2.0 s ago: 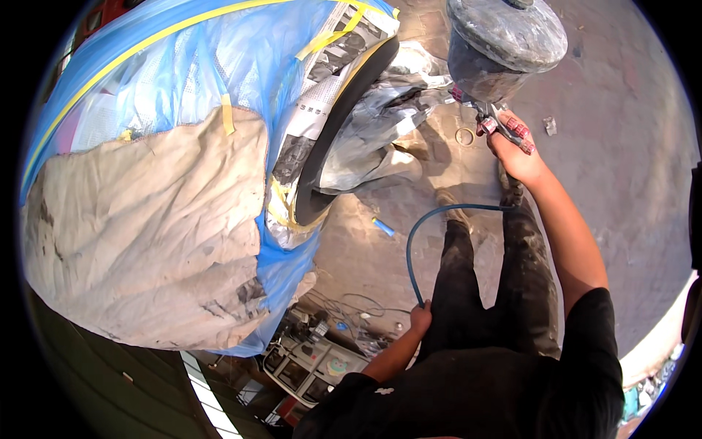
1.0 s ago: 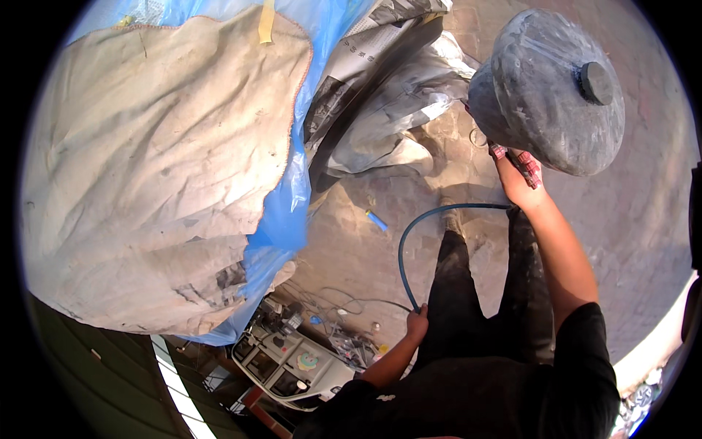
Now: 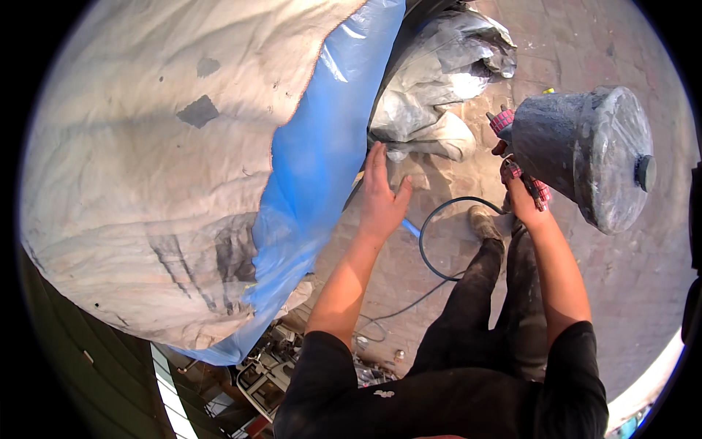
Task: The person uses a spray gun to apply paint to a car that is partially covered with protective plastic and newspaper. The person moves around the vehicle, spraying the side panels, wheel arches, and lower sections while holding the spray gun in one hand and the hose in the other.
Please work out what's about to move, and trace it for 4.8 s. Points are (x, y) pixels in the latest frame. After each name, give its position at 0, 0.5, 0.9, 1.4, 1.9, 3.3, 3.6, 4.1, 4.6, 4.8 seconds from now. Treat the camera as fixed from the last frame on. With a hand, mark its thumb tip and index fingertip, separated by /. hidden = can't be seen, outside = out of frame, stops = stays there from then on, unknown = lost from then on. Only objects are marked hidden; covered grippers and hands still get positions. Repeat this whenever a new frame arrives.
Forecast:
paint spray gun with grey cup: (554, 154) (533, 135) (549, 125) (502, 201) (468, 192) (389, 250) (481, 178) (418, 241) (448, 221) (417, 228)
long blue air hose: (423, 252) (430, 273) (438, 275) (417, 296) (412, 301) (412, 292) (395, 300) (480, 307) (388, 299) (397, 297)
blue plastic masking sheet: (313, 165) (310, 186) (308, 190) (307, 197) (308, 196) (302, 202) (304, 200) (308, 185) (296, 221) (292, 220)
left hand: (408, 181)/(385, 155) (319, 167)/(295, 139) (324, 159)/(301, 133) (289, 157)/(280, 134) (272, 154)/(284, 135) (257, 151)/(282, 131) (250, 149)/(280, 134) (253, 144)/(283, 134) (250, 142)/(279, 132) (250, 143)/(276, 129)
right hand: (508, 168)/(500, 162) (492, 171)/(489, 172) (504, 157)/(504, 151) (496, 176)/(499, 155) (474, 204)/(473, 177) (429, 231)/(430, 212) (469, 164)/(471, 147) (436, 226)/(432, 212) (461, 185)/(459, 166) (440, 206)/(439, 188)

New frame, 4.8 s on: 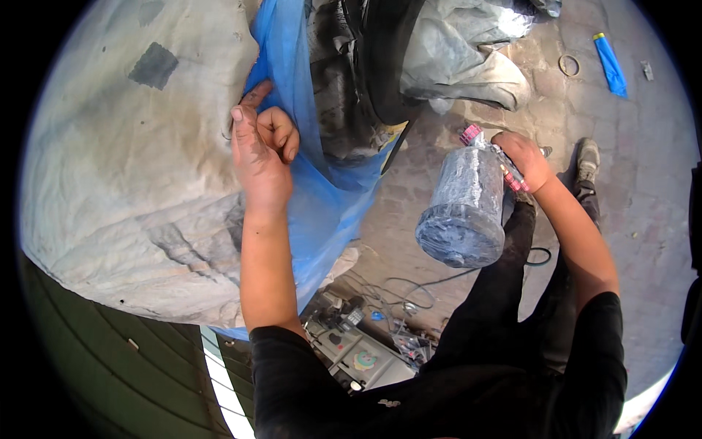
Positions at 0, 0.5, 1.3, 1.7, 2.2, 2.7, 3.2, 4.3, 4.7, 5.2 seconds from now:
paint spray gun with grey cup: (472, 192) (469, 180) (536, 174) (496, 257) (513, 327) (543, 394) (622, 382) hidden hidden hidden
long blue air hose: (450, 278) (454, 294) (515, 308) (522, 296) (452, 368) (480, 400) (539, 342) (506, 433) outside (591, 350)
left hand: (230, 108)/(274, 86) (231, 109)/(276, 91) (231, 109)/(277, 103) (233, 97)/(277, 94) (350, 278)/(366, 251) (492, 357)/(491, 360) (542, 361)/(541, 353) (540, 374)/(538, 370) (547, 374)/(538, 363) (591, 354)/(588, 349)
right hand: (498, 165)/(495, 142) (517, 152)/(514, 129) (563, 154)/(552, 116) (546, 230)/(525, 207) (548, 319)/(541, 301) (558, 395)/(554, 391) (605, 387)/(605, 377) outside outside unknown

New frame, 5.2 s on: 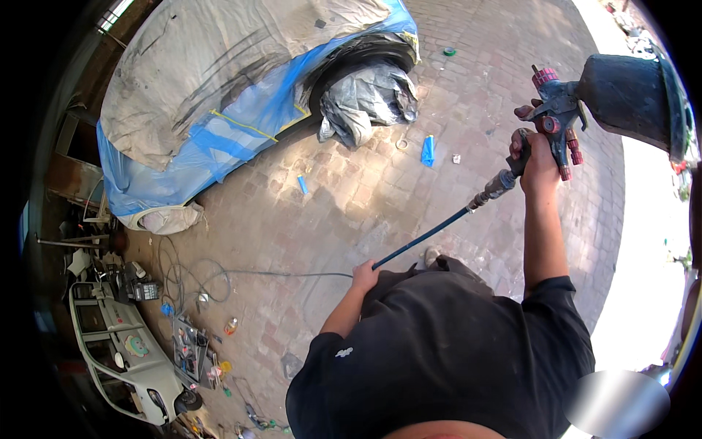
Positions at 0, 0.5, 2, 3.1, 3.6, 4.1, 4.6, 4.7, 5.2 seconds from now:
paint spray gun with grey cup: (592, 104) (513, 73) (419, 62) (401, 137) (386, 120) (371, 137) (361, 128) (355, 129) (366, 128)
long blue air hose: (378, 264) (346, 273) (384, 273) (370, 260) (338, 282) (346, 289) (345, 292) (346, 296) (346, 301)
left hand: (379, 269)/(375, 266) (342, 280)/(336, 284) (379, 277)/(377, 281) (367, 260)/(365, 266) (336, 283)/(335, 288) (343, 291)/(342, 296) (343, 294)/(342, 299) (345, 298)/(344, 303) (345, 304)/(344, 308)
right hand: (533, 136)/(532, 106) (491, 97)/(488, 92) (406, 81)/(404, 81) (394, 133)/(390, 130) (368, 139)/(368, 138) (356, 148)/(356, 147) (351, 151)/(350, 149) (346, 154)/(345, 151) (362, 154)/(360, 149)

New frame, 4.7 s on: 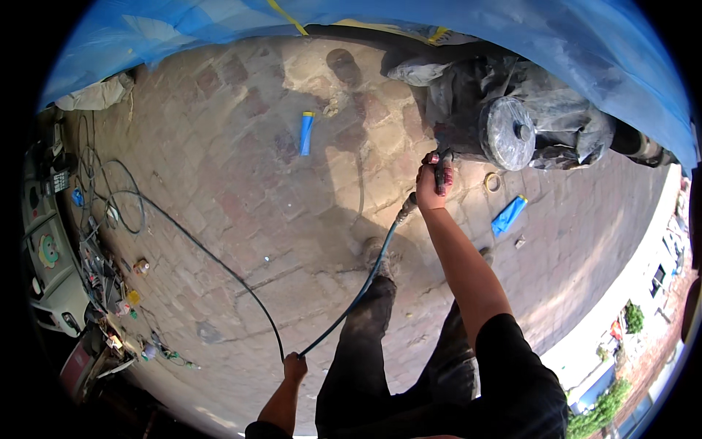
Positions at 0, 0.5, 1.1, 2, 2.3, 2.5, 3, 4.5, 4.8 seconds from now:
paint spray gun with grey cup: (477, 140) (509, 189) (520, 437) outside outside outside hidden hidden (63, 159)
long blue air hose: (305, 351) (302, 352) (261, 377) (202, 389) (202, 385) (199, 382) (169, 359) (67, 233) (65, 195)
left hand: (304, 356)/(300, 359) (301, 357)/(297, 359) (262, 381)/(254, 378) (202, 391)/(200, 390) (215, 393)/(213, 393) (205, 391)/(205, 392) (171, 366)/(174, 367) (66, 237)/(67, 236) (63, 199)/(63, 196)
right hand: (425, 166)/(427, 159) (461, 220)/(464, 205) (485, 430)/(496, 425) outside outside outside/(167, 434) unknown

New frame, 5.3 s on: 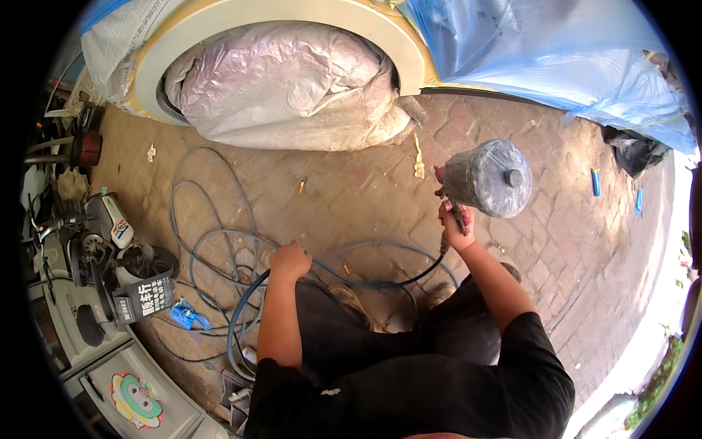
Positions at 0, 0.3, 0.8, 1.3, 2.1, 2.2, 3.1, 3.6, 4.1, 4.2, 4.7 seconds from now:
paint spray gun with grey cup: (477, 183) (481, 182) (485, 170) (481, 175) (483, 176) (483, 176) (465, 159) (461, 159) (462, 157) (462, 153) (462, 147)
long blue air hose: (265, 274) (277, 255) (287, 251) stops
left hand: (306, 253)/(296, 251) (321, 241)/(309, 237) (335, 239)/(322, 237) (335, 240)/(322, 237) (336, 239)/(323, 236) (336, 239)/(324, 237) (331, 240)/(318, 237) stops
right hand: (442, 207)/(437, 197) (442, 205)/(438, 195) (452, 203)/(447, 196) (447, 205)/(442, 196) (450, 204)/(445, 196) (449, 205)/(445, 197) (437, 198)/(434, 191) (435, 199)/(432, 194) (436, 199)/(434, 194) (437, 195)/(435, 189) (436, 176)/(436, 169)

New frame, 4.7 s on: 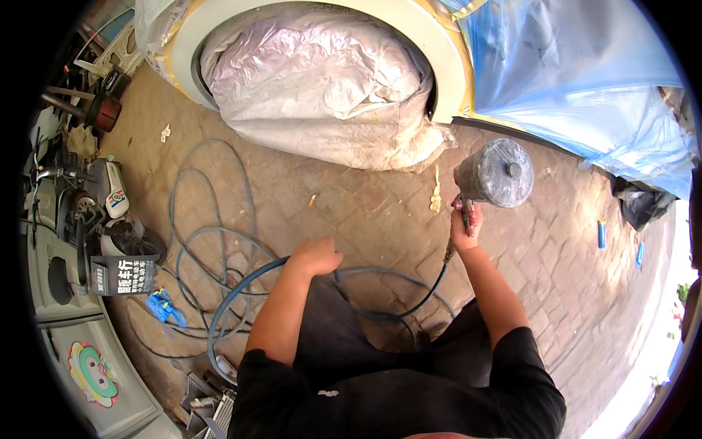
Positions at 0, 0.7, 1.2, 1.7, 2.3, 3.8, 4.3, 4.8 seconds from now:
paint spray gun with grey cup: (486, 180) (492, 172) (491, 163) (503, 152) (553, 174) (460, 182) (452, 217) (515, 167)
long blue air hose: (284, 260) (287, 257) (289, 258) (292, 258) (294, 264) (238, 336) (176, 334) (170, 277)
left hand: (338, 254)/(326, 251) (342, 253)/(330, 249) (343, 253)/(331, 248) (342, 252)/(335, 250) (345, 252)/(336, 244) (238, 359)/(229, 357) (172, 363)/(167, 365) (145, 307)/(144, 309)
right hand: (456, 206)/(457, 199) (463, 206)/(463, 199) (455, 205)/(458, 198) (466, 189)/(466, 186) (482, 185)/(479, 183) (311, 203)/(316, 196) (342, 211)/(343, 207) (403, 178)/(401, 175)

